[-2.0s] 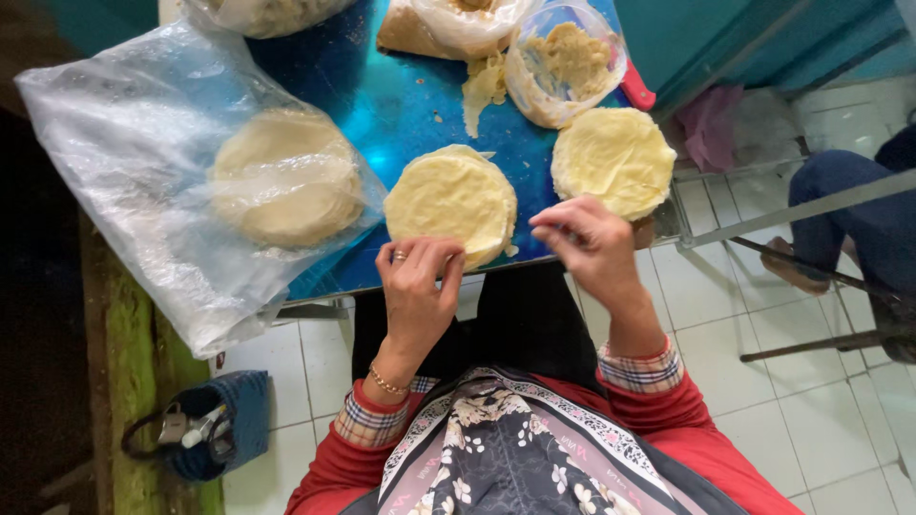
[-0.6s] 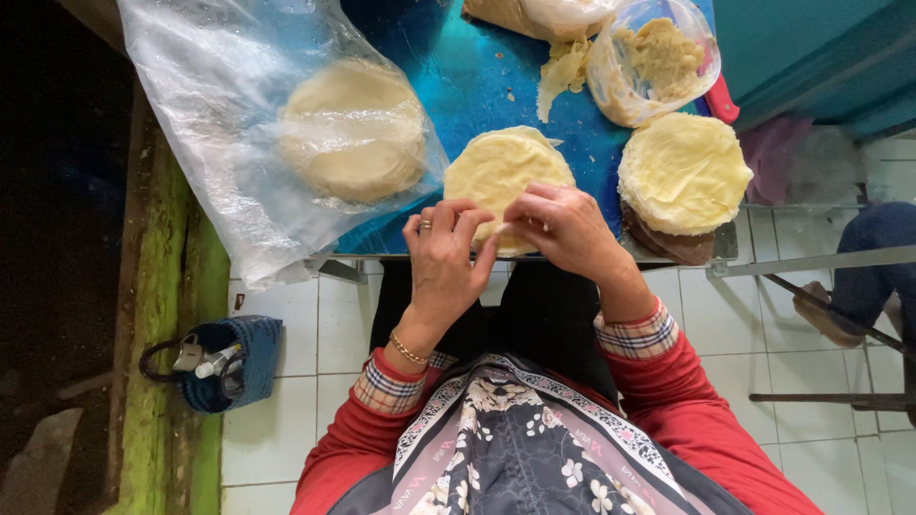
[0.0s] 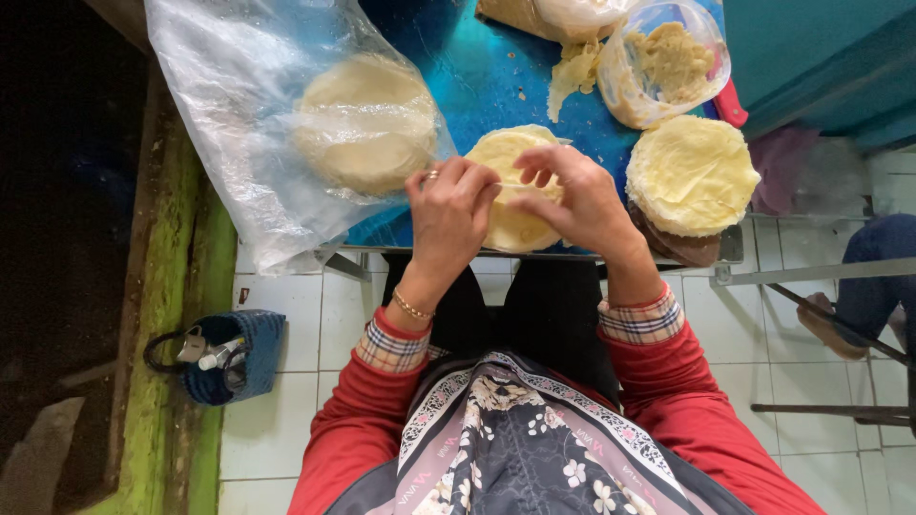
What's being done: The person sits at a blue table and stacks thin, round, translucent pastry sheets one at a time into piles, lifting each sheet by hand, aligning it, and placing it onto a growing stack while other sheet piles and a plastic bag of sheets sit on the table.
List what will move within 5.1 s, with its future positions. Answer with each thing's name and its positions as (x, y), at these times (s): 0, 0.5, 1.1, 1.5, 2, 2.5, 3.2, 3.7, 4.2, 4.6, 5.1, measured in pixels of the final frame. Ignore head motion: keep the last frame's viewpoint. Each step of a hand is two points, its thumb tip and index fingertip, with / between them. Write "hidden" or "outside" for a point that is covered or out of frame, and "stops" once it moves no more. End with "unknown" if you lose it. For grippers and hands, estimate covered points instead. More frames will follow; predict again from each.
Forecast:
thin round pastry sheet: (512, 164) (542, 156) (532, 185) (536, 241) (580, 245) (563, 226) (521, 189) (524, 183) (513, 219) (523, 226) (534, 249)
left hand: (497, 186)/(492, 184) (497, 193)/(480, 139) (497, 167)/(546, 155) (473, 180)/(563, 152) (539, 219)/(553, 177) (558, 213)/(565, 206) (489, 228)/(497, 227) (493, 231)/(501, 225) (477, 211)/(483, 191) (496, 226)/(496, 220) (513, 244)/(519, 233)
right hand: (516, 199)/(524, 166) (563, 128)/(564, 131) (558, 225)/(559, 209) (620, 220)/(611, 203) (611, 225)/(615, 217) (602, 204)/(611, 171) (530, 235)/(534, 216) (513, 235)/(518, 218) (525, 276)/(520, 266) (533, 256)/(536, 230) (569, 231)/(544, 195)

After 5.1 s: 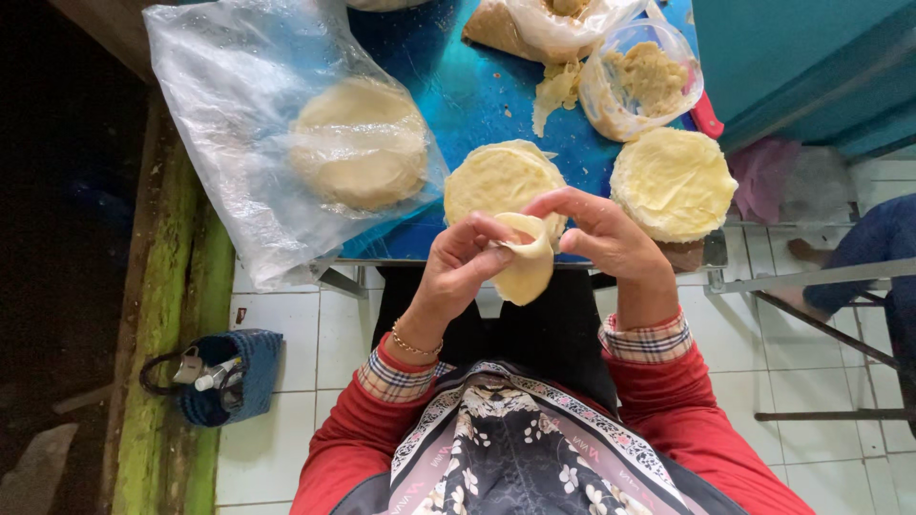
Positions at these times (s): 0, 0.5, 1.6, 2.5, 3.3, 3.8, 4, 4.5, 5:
thin round pastry sheet: (522, 259) (546, 211) (517, 190) (519, 190) (507, 217) (487, 221) (492, 215) (517, 250) (517, 255)
left hand: (503, 254)/(508, 243) (491, 233)/(495, 217) (483, 232)/(485, 220) (491, 233)/(486, 210) (462, 243)/(457, 221) (472, 252)/(438, 208) (472, 234)/(441, 193) (525, 254)/(519, 243) (526, 257)/(521, 246)
right hand: (555, 240)/(531, 207) (566, 194)/(571, 168) (506, 244)/(513, 229) (508, 234)/(512, 222) (566, 189)/(563, 174) (531, 271)/(527, 245) (526, 259)/(527, 247) (557, 249)/(543, 249) (543, 255)/(535, 249)

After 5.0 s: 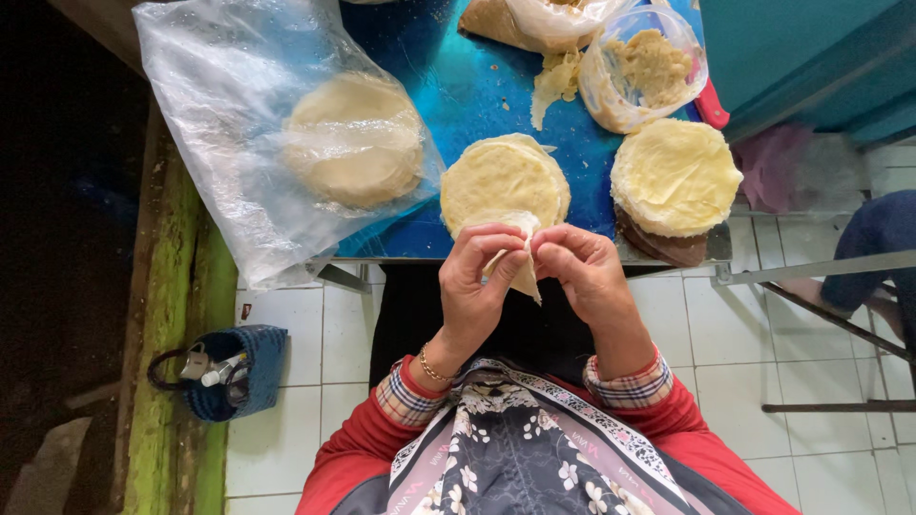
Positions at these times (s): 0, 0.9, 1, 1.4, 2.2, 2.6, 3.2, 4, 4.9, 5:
thin round pastry sheet: (517, 252) (530, 185) (532, 186) (532, 193) (526, 204) (529, 210) (568, 219) (516, 200) (517, 213) (525, 233)
left hand: (524, 254)/(519, 244) (536, 222)/(528, 203) (535, 231)/(531, 210) (533, 245)/(525, 231) (524, 252)/(522, 248) (523, 248)/(520, 239) (512, 258)/(536, 240) (505, 248)/(509, 242) (508, 252)/(509, 246) (502, 252)/(501, 247)
right hand: (544, 251)/(535, 245) (563, 209)/(552, 202) (561, 218)/(552, 208) (551, 243)/(546, 237) (539, 254)/(536, 252) (562, 247)/(557, 240) (630, 199)/(601, 164) (527, 247)/(527, 243) (533, 240)/(542, 238) (552, 232)/(561, 231)

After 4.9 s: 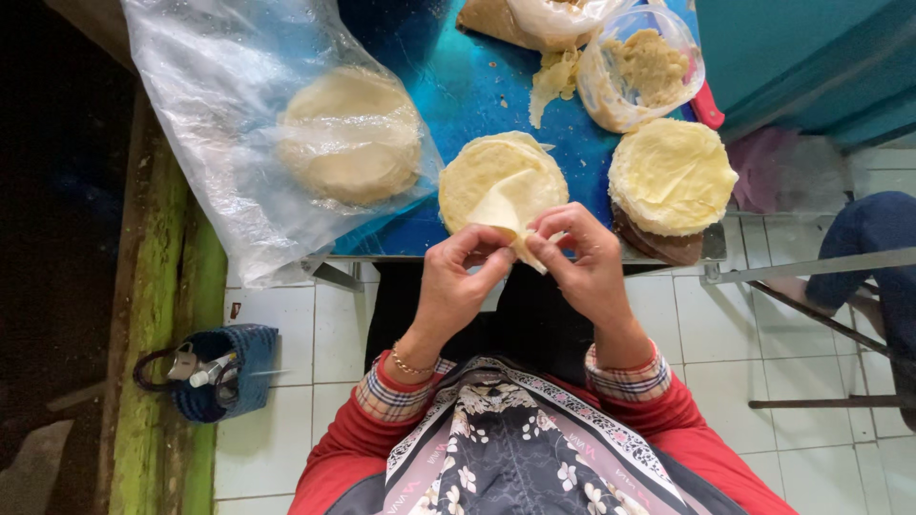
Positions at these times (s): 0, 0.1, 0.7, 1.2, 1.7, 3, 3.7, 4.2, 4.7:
thin round pastry sheet: (515, 212) (525, 233) (541, 254) (561, 252) (603, 236) (668, 171) (716, 167) stops
thin round pastry sheet: hidden hidden hidden hidden (507, 234) (429, 246) (559, 251) (586, 259) (681, 148)
left hand: (506, 251)/(507, 246) (500, 251)/(499, 246) (522, 225)/(527, 216) (518, 223)/(528, 219) (469, 211)/(474, 215) (414, 218)/(418, 224) (557, 215)/(576, 212) (560, 229)/(580, 229) (641, 167)/(652, 166)
right hand: (532, 240)/(540, 238) (550, 232)/(559, 230) (554, 236)/(560, 223) (558, 216)/(556, 217) (614, 209)/(620, 208) (709, 138)/(713, 140) (670, 224)/(632, 174) (627, 249)/(620, 233) (718, 193)/(710, 173)

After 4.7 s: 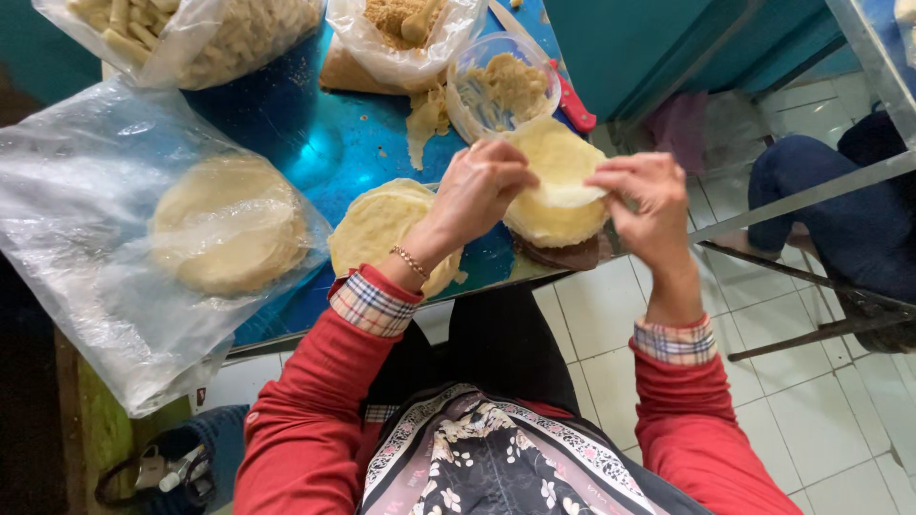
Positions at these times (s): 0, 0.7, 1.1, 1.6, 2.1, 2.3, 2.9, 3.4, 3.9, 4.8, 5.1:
thin round pastry sheet: (555, 162) (557, 187) stops
thin round pastry sheet: (389, 235) (389, 235) (389, 235) (389, 235) (387, 235) (383, 238) (399, 226) (309, 160) (422, 284) (419, 260) (413, 256)
left hand: (528, 185)/(538, 182) (524, 258)/(535, 207) (414, 303)/(408, 278) (419, 296)/(407, 291) (416, 281)/(408, 279) (402, 269)/(397, 269) (382, 213)/(382, 210) (261, 87)/(268, 79) (389, 209)/(408, 203) (379, 268)/(422, 242) (394, 279)/(419, 244)
right hand: (606, 192)/(591, 177) (612, 227)/(589, 205) (480, 278)/(479, 262) (433, 286)/(429, 274) (423, 266)/(428, 258) (430, 265)/(430, 239) (434, 288)/(418, 275) (434, 287)/(420, 276) (485, 248)/(453, 233) (446, 276)/(446, 262) (431, 312)/(432, 296)

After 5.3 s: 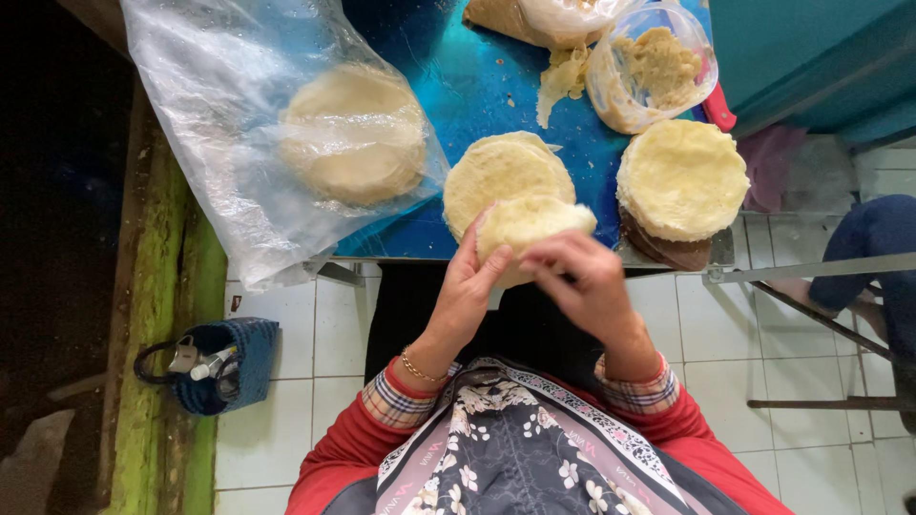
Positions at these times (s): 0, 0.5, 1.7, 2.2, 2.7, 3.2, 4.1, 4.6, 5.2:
thin round pastry sheet: (532, 229) (504, 290) (527, 189) (521, 189) (524, 188) (521, 188) (536, 248) (527, 259) (521, 264)
thin round pastry sheet: hidden hidden hidden hidden hidden hidden hidden (552, 223) (647, 275)
left hand: (504, 248)/(504, 206) (499, 249)/(527, 233) (486, 222)/(485, 201) (503, 246)/(497, 230) (504, 248)/(501, 230) (505, 245)/(498, 224) (552, 253)/(541, 244) (524, 261)/(513, 240) (471, 228)/(468, 223)
right hand: (523, 267)/(527, 252) (557, 273)/(546, 256) (517, 250)/(529, 233) (513, 259)/(521, 242) (521, 241)/(525, 233) (534, 220)/(532, 217) (553, 256)/(558, 233) (585, 230)/(560, 210) (718, 254)/(716, 231)

